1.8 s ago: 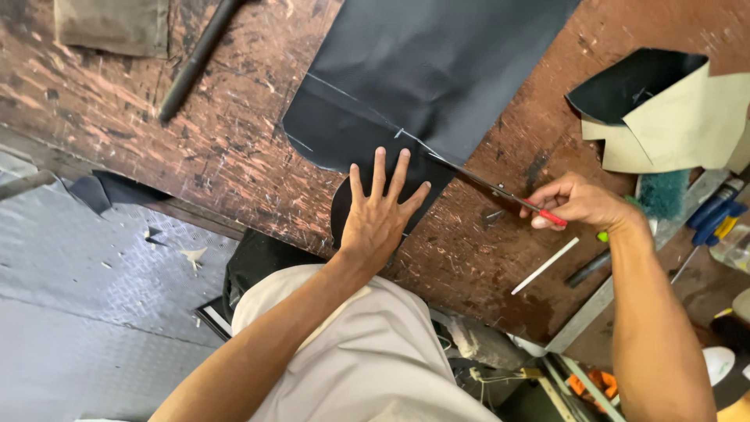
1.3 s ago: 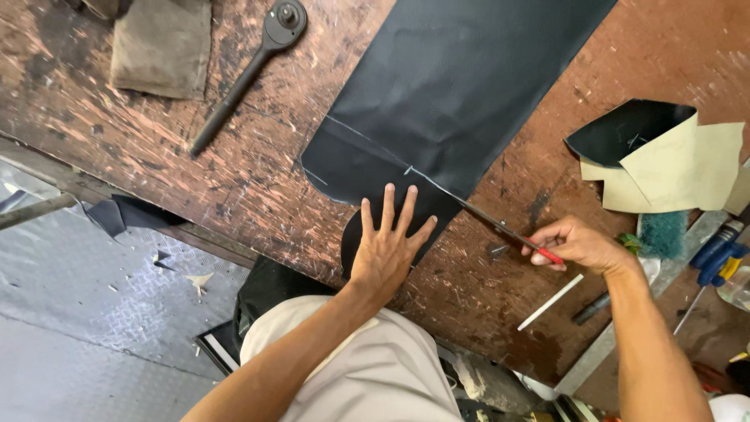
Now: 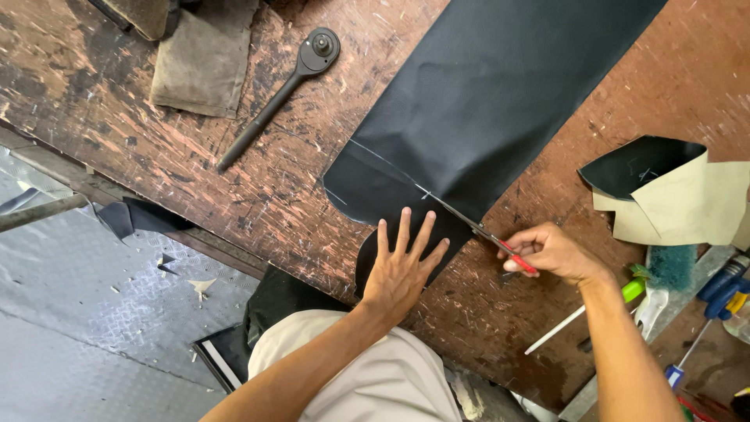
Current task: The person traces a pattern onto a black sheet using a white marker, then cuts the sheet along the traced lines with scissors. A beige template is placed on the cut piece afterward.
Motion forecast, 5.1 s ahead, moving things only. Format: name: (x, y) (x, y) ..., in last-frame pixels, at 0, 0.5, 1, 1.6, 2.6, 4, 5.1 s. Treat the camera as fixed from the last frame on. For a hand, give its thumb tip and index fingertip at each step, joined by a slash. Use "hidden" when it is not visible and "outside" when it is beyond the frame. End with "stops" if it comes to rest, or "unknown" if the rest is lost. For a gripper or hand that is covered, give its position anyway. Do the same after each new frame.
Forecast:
red-handled scissors: (483, 232) (470, 220) (456, 209) (436, 192) (523, 205) (546, 283) (546, 283)
beige and black leather template piece: (393, 209) (393, 209) (393, 209) (393, 209) (396, 222) (440, 92) (430, 131)
left hand: (415, 276)/(447, 238) (420, 277)/(446, 237) (425, 281)/(448, 240) (422, 289)/(449, 245) (427, 282)/(437, 247) (390, 89)/(379, 73) (389, 87)/(387, 66)
right hand: (509, 266)/(502, 261) (496, 253)/(490, 248) (488, 241)/(481, 235) (471, 224)/(465, 218) (517, 249)/(520, 239) (459, 181)/(481, 183) (461, 186)/(484, 196)

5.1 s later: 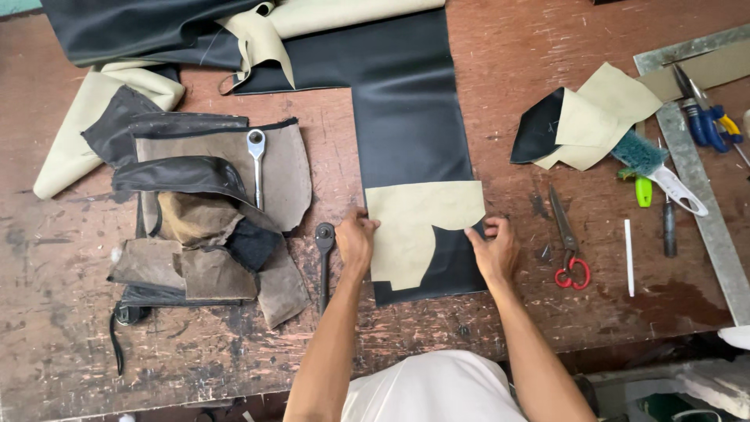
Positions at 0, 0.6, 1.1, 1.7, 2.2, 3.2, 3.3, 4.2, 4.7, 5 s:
beige and black leather template piece: (416, 223) (420, 226) (422, 226) (426, 226) (426, 226) (420, 229) (420, 228) (446, 227) (449, 232) (449, 239)
left hand: (374, 222)/(365, 214) (381, 230)/(362, 220) (383, 234)/(365, 220) (385, 233)/(367, 223) (385, 234)/(368, 223) (383, 233)/(368, 221) (380, 232)/(367, 223) (415, 283)/(425, 257) (412, 292)/(427, 267) (426, 310)/(428, 280)
right hand: (469, 233)/(489, 225) (467, 223)/(501, 213) (465, 223)/(503, 212) (469, 224)/(505, 211) (466, 219)/(500, 206) (418, 207)/(412, 183) (410, 206)/(407, 185) (457, 260)/(472, 255) (487, 252)/(514, 247) (491, 266)/(516, 256)

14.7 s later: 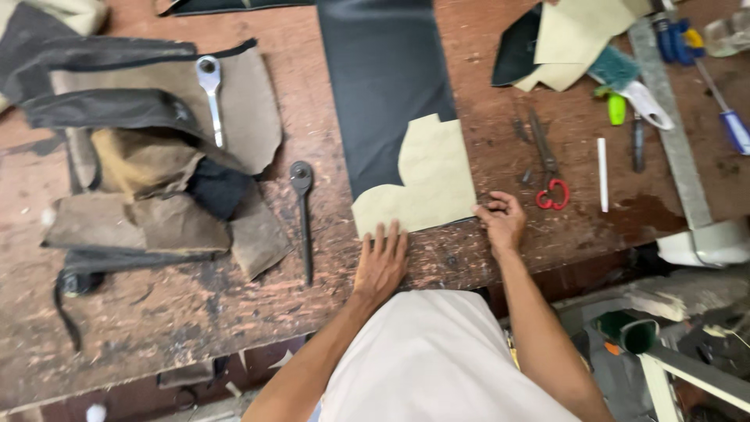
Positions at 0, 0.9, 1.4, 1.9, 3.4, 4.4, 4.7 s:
red-handled scissors: (547, 166) (547, 166) (547, 166) (547, 166) (547, 166) (543, 187) (542, 218)
black ratchet wrench: (305, 222) (305, 222) (304, 215) (416, 176) (403, 190) stops
white marker: (602, 175) (602, 175) (602, 175) (602, 175) (590, 176) (591, 185) (591, 185)
left hand: (406, 259)/(402, 230) (392, 253)/(393, 225) (311, 215)/(301, 216) (405, 187)/(403, 178) (408, 261)/(412, 261) (425, 238)/(429, 235) (436, 234)/(435, 234)
right hand: (473, 207)/(491, 193) (473, 206)/(491, 195) (473, 206)/(488, 197) (468, 205)/(484, 196) (588, 209)/(597, 199) (545, 214)/(541, 212) (569, 236)/(558, 232)

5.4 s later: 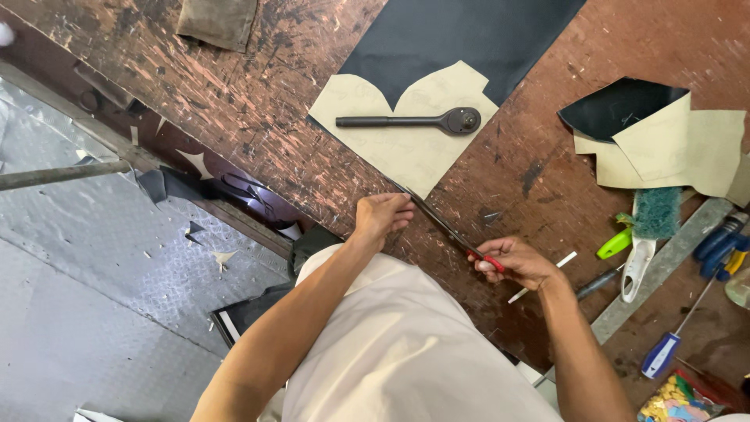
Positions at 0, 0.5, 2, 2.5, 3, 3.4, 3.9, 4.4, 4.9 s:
red-handled scissors: (455, 237) (461, 244) (450, 224) (442, 214) (431, 208) (425, 204) (417, 198) (417, 198) (407, 189)
left hand: (406, 195)/(409, 199) (407, 195)/(409, 197) (407, 193)/(411, 198) (408, 196)/(413, 198) (406, 202)/(411, 204) (406, 208)/(410, 211) (398, 210)/(400, 211) (364, 172)/(364, 168) (368, 176)/(368, 172)
right hand: (483, 264)/(474, 258) (491, 278)/(483, 270) (484, 251)/(478, 245) (474, 243)/(471, 236) (461, 236)/(458, 227) (455, 230)/(451, 222) (445, 224)/(442, 218) (446, 223)/(444, 217) (438, 217)/(436, 210)

